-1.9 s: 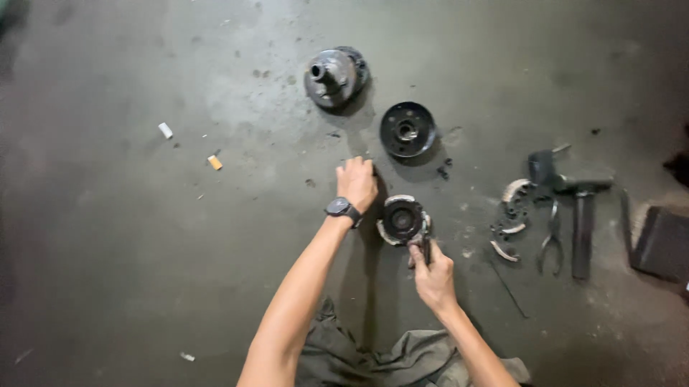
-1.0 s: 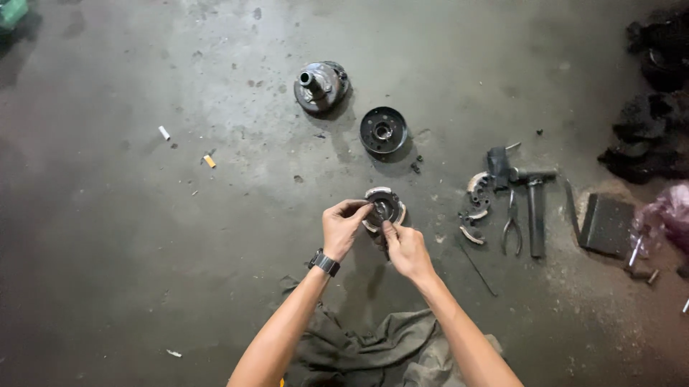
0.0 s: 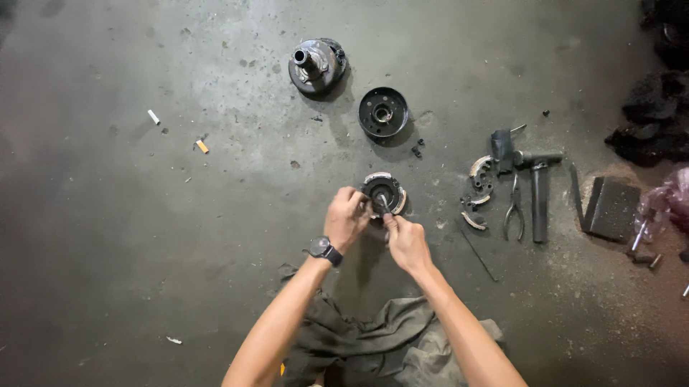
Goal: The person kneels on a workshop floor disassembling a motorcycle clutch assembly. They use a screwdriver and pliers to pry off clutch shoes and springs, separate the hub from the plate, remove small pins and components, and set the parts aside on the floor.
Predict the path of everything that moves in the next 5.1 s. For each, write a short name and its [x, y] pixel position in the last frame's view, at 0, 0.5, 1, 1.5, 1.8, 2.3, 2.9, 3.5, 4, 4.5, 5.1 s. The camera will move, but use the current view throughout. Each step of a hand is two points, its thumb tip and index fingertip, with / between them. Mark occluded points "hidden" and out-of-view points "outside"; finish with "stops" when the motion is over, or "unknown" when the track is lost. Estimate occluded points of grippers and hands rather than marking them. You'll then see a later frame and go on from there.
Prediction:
round clutch assembly with pale shoes: [382, 196] [386, 200] [392, 202] [396, 203] [398, 200] [398, 200] [398, 200] [398, 197] [397, 196] [397, 196] [405, 194]
dark short-jawed pliers: [388, 212] [436, 227] [413, 240] [412, 234] [411, 232] [412, 233] [410, 233] [410, 233] [409, 231] [409, 230] [432, 234]
left hand: [368, 203]/[365, 198] [406, 214]/[379, 171] [389, 227]/[400, 177] [393, 227]/[401, 175] [396, 223]/[400, 177] [341, 206]/[335, 203] [372, 205]/[373, 198] [394, 209]/[392, 207] [394, 212]/[392, 208] [393, 221]/[393, 209] [393, 227]/[403, 213]
right hand: [388, 214]/[390, 228] [430, 233]/[430, 242] [410, 247]/[415, 257] [403, 239]/[410, 250] [402, 234]/[410, 246] [401, 235]/[412, 255] [401, 235]/[410, 248] [402, 235]/[408, 245] [403, 236]/[410, 245] [405, 232]/[410, 243] [429, 224]/[429, 232]

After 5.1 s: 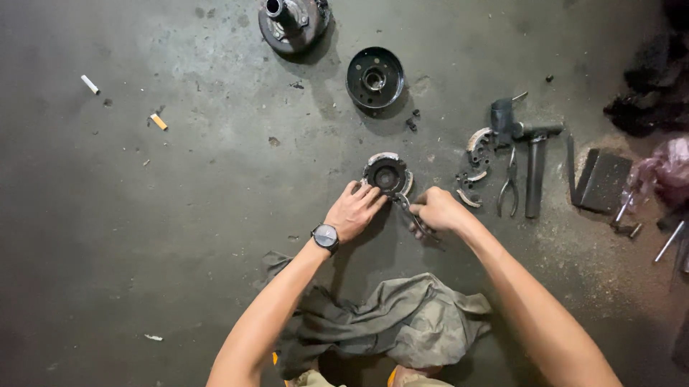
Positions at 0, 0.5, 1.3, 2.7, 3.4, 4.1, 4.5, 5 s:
round clutch assembly with pale shoes: [386, 176] [386, 179] [386, 180] [388, 180] [379, 161] [379, 84] [501, 39] [510, 26]
black clutch drum: [375, 77] [375, 77] [375, 77] [375, 77] [375, 77] [455, 57] [493, 48] [497, 35]
dark short-jawed pliers: [415, 217] [406, 211] [403, 209] hidden hidden [439, 220] stops
left hand: [373, 212]/[384, 196] [374, 215]/[384, 199] [372, 218]/[384, 200] [334, 207]/[326, 155] [309, 201]/[314, 162] [303, 202]/[311, 167] [299, 200]/[310, 164] [310, 198]/[310, 163]
right hand: [411, 207]/[411, 215] [405, 203]/[409, 213] [405, 207]/[411, 207] [409, 209]/[437, 183] [362, 192]/[381, 132] [353, 107]/[378, 46] [469, 49]/[534, 8] [255, 49]/[274, 8]

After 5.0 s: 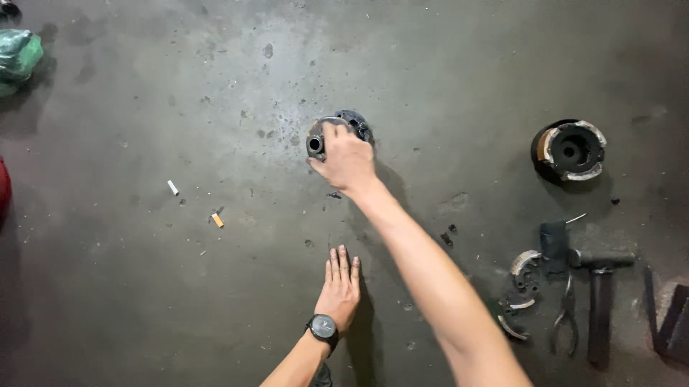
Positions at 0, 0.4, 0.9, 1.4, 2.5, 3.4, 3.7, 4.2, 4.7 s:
silver hub with upright shaft: [331, 143] [295, 183] [307, 188] stops
black clutch plate with centre boss: [354, 129] [354, 129] [342, 137] [407, 243] [411, 288] [415, 286] [414, 294] [421, 292] [428, 284]
screwdriver with thick black handle: [554, 243] [554, 243] [554, 243] [554, 243] [554, 243] [554, 243] [570, 231] [491, 349] [460, 358]
left hand: [349, 292]/[353, 257] [350, 295]/[353, 256] [348, 288]/[350, 256] [350, 287]/[358, 250] [366, 302]/[367, 292] [410, 308]/[403, 257] [396, 318]/[390, 269] [422, 313]/[434, 269] [417, 312]/[425, 256]
right hand: [310, 161]/[330, 127] [290, 190]/[296, 169] [335, 164]/[328, 109] [392, 268]/[403, 211] [552, 306]/[554, 311] [554, 247]/[576, 239] [548, 228]/[581, 217] [469, 332]/[485, 308] [443, 344]/[443, 323]

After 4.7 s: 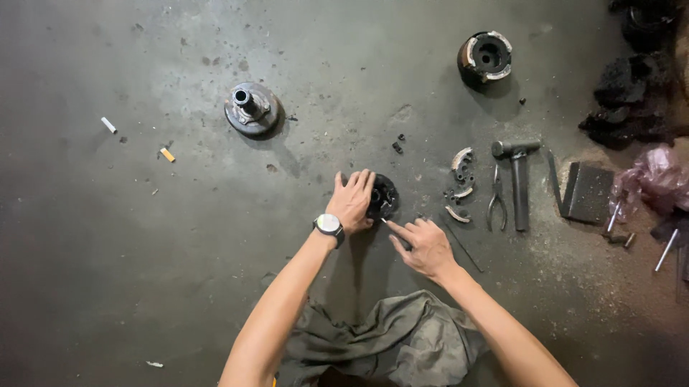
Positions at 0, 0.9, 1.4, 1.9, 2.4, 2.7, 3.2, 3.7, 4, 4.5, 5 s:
screwdriver with thick black handle: [405, 235] [400, 229] [399, 220] [421, 230] [422, 232] [414, 229] [409, 230] [404, 231] [400, 227] stops
left hand: [369, 225]/[370, 172] [366, 223]/[375, 176] [370, 221]/[377, 175] [368, 208]/[372, 188] [370, 229]/[371, 222] [321, 187]/[322, 181] [382, 222]/[370, 171] [370, 220]/[372, 169] [363, 222]/[364, 173] [371, 222]/[366, 177] [370, 221]/[373, 179]
right hand: [392, 239]/[390, 221] [396, 234]/[383, 217] [390, 226]/[382, 220] [413, 226]/[414, 220] [415, 235]/[418, 236] [412, 237]/[413, 237] [414, 236]/[415, 237] [392, 233]/[394, 220] [393, 233]/[389, 217] [391, 234]/[385, 218] [400, 228]/[385, 217]

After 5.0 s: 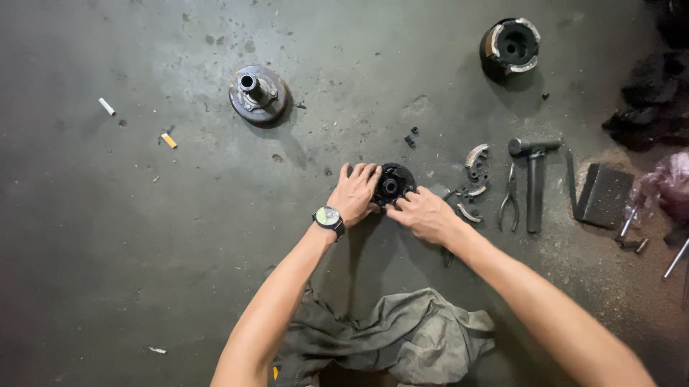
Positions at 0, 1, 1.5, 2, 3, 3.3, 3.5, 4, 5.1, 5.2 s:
black clutch plate with centre boss: [391, 187] [389, 182] [388, 184] [388, 185] [373, 186] [370, 187] [369, 185] [372, 184] [368, 193] [368, 193]
screwdriver with thick black handle: [406, 217] [422, 221] [415, 221] [414, 222] [406, 207] [405, 205] [405, 204] [406, 208] [505, 238] [505, 238]
needle-nose pliers: [509, 198] [509, 198] [509, 198] [509, 198] [509, 198] [509, 198] [509, 198] [509, 198] [503, 181] [513, 180]
left hand: [374, 210]/[379, 167] [374, 201]/[375, 195] [371, 218]/[375, 210] [389, 200]/[370, 161] [373, 213]/[370, 159] [380, 215]/[378, 177] [388, 205]/[383, 191] [389, 198]/[384, 193] [312, 191]/[309, 180] [312, 183]/[309, 175]
right hand: [406, 219]/[391, 206] [413, 223]/[415, 219] [414, 225]/[417, 225] [413, 229]/[418, 229] [399, 214]/[399, 198] [402, 212]/[396, 196] [407, 214]/[395, 196] [397, 196]/[399, 199] [494, 183]/[508, 182] [508, 180]/[517, 178]

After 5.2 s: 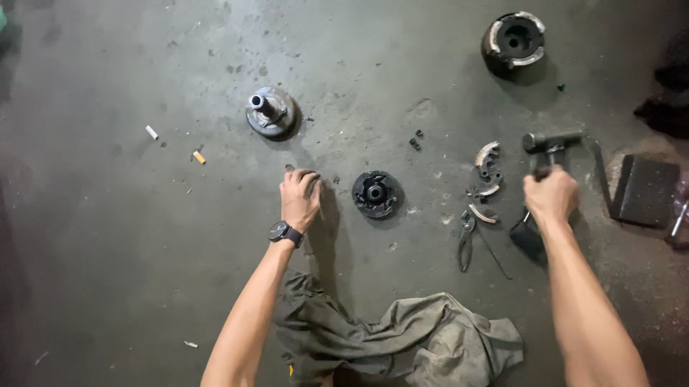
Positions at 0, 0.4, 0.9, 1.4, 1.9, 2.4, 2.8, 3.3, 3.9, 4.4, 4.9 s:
needle-nose pliers: [534, 177] [546, 193] [401, 223] [397, 215] [398, 223] [396, 224] [397, 229] [496, 210] [493, 204] stops
dark steel hammer: [556, 158] [556, 158] [556, 158] [556, 158] [556, 158] [556, 158] [556, 158] [556, 158] [538, 163] [390, 204] [419, 185]
left hand: [321, 186]/[318, 178] [372, 219]/[359, 167] [382, 216]/[357, 168] [382, 216]/[357, 171] [383, 218]/[360, 172] [383, 221]/[358, 174] [381, 220]/[358, 174] [383, 217]/[361, 171] [385, 221]/[358, 171] [393, 220]/[368, 165] [387, 217]/[370, 163]
right hand: [529, 177]/[541, 175] [524, 186]/[524, 179] [410, 234]/[418, 234] [414, 228]/[415, 225] [405, 235]/[415, 236] [413, 235]/[416, 235] [395, 234]/[399, 241] [487, 210]/[510, 206] [517, 190]/[525, 198] [402, 231]/[407, 204] [422, 213]/[433, 186]

